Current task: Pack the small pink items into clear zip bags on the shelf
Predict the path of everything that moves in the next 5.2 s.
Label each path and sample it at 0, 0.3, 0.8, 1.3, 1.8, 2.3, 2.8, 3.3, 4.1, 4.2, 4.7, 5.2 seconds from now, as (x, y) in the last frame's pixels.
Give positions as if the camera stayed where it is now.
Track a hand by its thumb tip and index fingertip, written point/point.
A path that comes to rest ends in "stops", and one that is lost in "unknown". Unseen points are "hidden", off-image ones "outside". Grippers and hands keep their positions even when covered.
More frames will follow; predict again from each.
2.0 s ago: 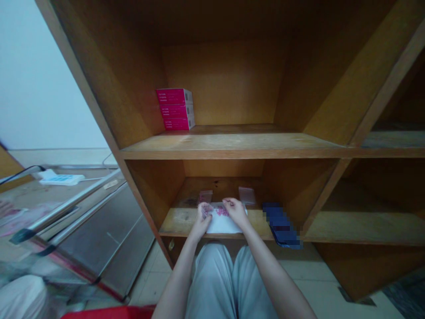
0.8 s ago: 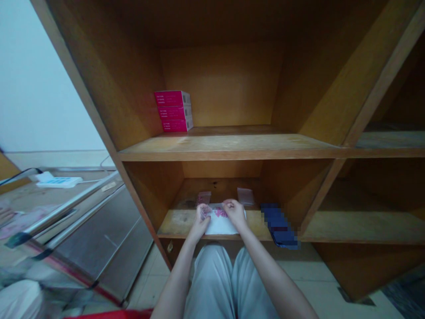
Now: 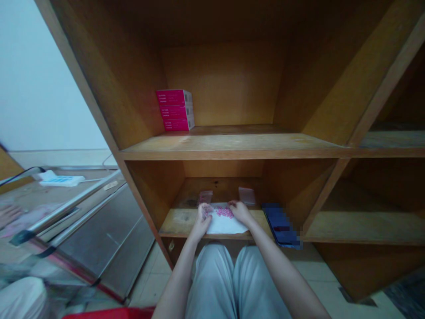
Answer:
clear zip bag with pink items: (208, 212) (208, 212) (208, 212) (209, 213) (215, 215) (219, 218) (218, 219) (219, 220) stops
left hand: (210, 218)/(209, 207) (209, 218)/(209, 207) (209, 218)/(209, 207) (209, 217)/(209, 207) (217, 218)/(215, 205) (216, 207)/(215, 203) (214, 210)/(214, 210) (214, 211)/(214, 210) (214, 211)/(214, 212) (214, 211)/(214, 213) (217, 213)/(216, 215) (218, 214)/(218, 217)
right hand: (231, 205)/(227, 205) (233, 208)/(229, 208) (223, 202)/(221, 202) (221, 213)/(219, 214) (219, 219)/(216, 218) (229, 209)/(227, 211) (227, 208)/(226, 210) (227, 209)/(226, 211) (227, 209)/(227, 211) (227, 210)/(226, 211) (226, 211)/(226, 213) (225, 213)/(224, 214)

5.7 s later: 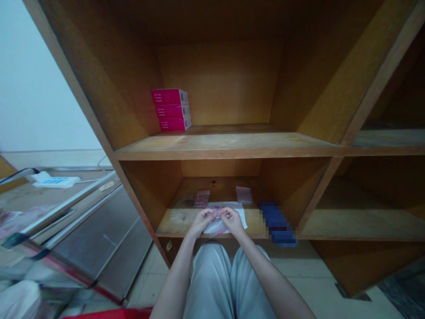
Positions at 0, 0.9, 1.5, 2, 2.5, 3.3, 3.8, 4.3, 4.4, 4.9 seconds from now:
clear zip bag with pink items: (216, 223) (216, 224) (217, 223) (216, 221) (216, 219) (205, 194) stops
left hand: (217, 215)/(217, 216) (217, 215)/(216, 215) (215, 214)/(214, 216) (213, 210)/(213, 214) (211, 209)/(213, 210) (199, 196)/(201, 196) (202, 193)/(201, 194) (197, 197)/(195, 193) (201, 201)/(202, 201) (208, 206)/(210, 211)
right hand: (221, 215)/(219, 216) (219, 216)/(218, 216) (221, 214)/(220, 214) (222, 210)/(220, 213) (223, 209)/(220, 213) (225, 207)/(221, 208) (225, 208)/(221, 209) (224, 208)/(221, 210) (224, 208)/(221, 210) (237, 199)/(236, 196)

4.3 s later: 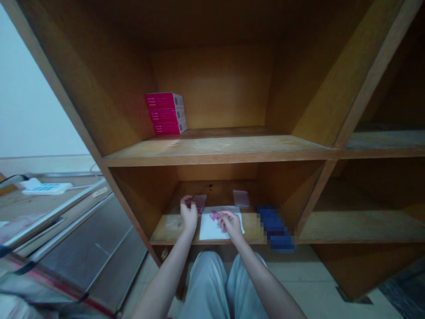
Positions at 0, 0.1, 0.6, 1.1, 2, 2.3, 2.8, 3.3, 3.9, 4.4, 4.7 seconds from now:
clear zip bag: (241, 198) (241, 198) (241, 198) (240, 197) (242, 187) (226, 192) (212, 210) (211, 220) stops
left hand: (193, 202)/(191, 198) (197, 206)/(198, 206) (204, 211)/(206, 216) (205, 213)/(206, 219) (205, 210)/(206, 216) (205, 203)/(203, 200) (208, 207)/(207, 209) (213, 211)/(213, 214) (213, 214)/(215, 219) (212, 217)/(213, 221) (211, 216)/(211, 219)
right hand: (221, 213)/(217, 215) (221, 213)/(217, 215) (234, 203)/(232, 200) (233, 202)/(243, 192) (244, 200)/(245, 189) (234, 207)/(232, 195) (223, 215)/(215, 209) (218, 214)/(215, 213) (214, 215)/(212, 215) (215, 217)/(213, 219) (217, 214)/(216, 217)

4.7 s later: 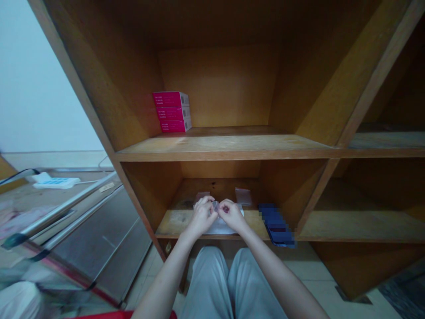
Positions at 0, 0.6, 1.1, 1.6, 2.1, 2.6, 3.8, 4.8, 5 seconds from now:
clear zip bag: (217, 217) (217, 218) (215, 216) (209, 211) stops
left hand: (215, 212)/(215, 215) (212, 211)/(214, 215) (217, 219)/(218, 202) (211, 210)/(208, 203) (213, 214)/(209, 206) stops
right hand: (220, 210)/(220, 212) (220, 209)/(213, 207) (217, 211)/(216, 206) (230, 208)/(228, 210) (233, 215)/(230, 219) (224, 206)/(222, 209) (229, 215)/(229, 217) (212, 204)/(212, 212) (222, 205)/(220, 207)

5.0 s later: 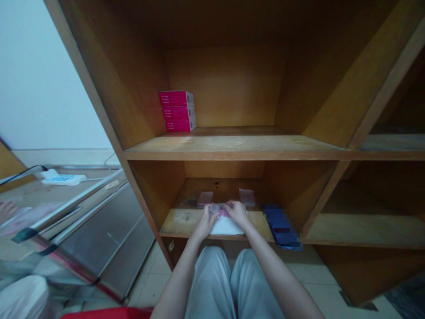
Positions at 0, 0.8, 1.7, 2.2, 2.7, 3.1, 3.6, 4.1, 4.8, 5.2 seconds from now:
right hand: (226, 205)/(224, 207) (237, 214)/(234, 216) (216, 208)/(215, 214) (233, 209)/(230, 211) (236, 212)/(233, 214) (226, 204)/(225, 206) (215, 207)/(215, 213) (232, 209)/(229, 211) (233, 208)/(230, 208) (218, 208)/(216, 210)

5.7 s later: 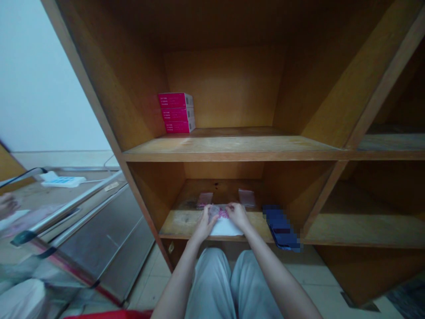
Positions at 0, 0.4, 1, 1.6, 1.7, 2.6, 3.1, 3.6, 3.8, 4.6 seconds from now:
clear zip bag: (214, 213) (213, 213) (213, 212) (213, 213) (213, 213) (213, 212) (213, 213) (212, 213) (212, 214) (220, 220)
right hand: (227, 207)/(224, 209) (233, 213)/(230, 215) (236, 213)/(232, 215) (217, 211)/(215, 213) (216, 209)/(215, 214) (234, 215)/(231, 216) (226, 206)/(224, 207) (216, 211)/(216, 214) (216, 213)/(216, 214) (227, 207)/(227, 206)

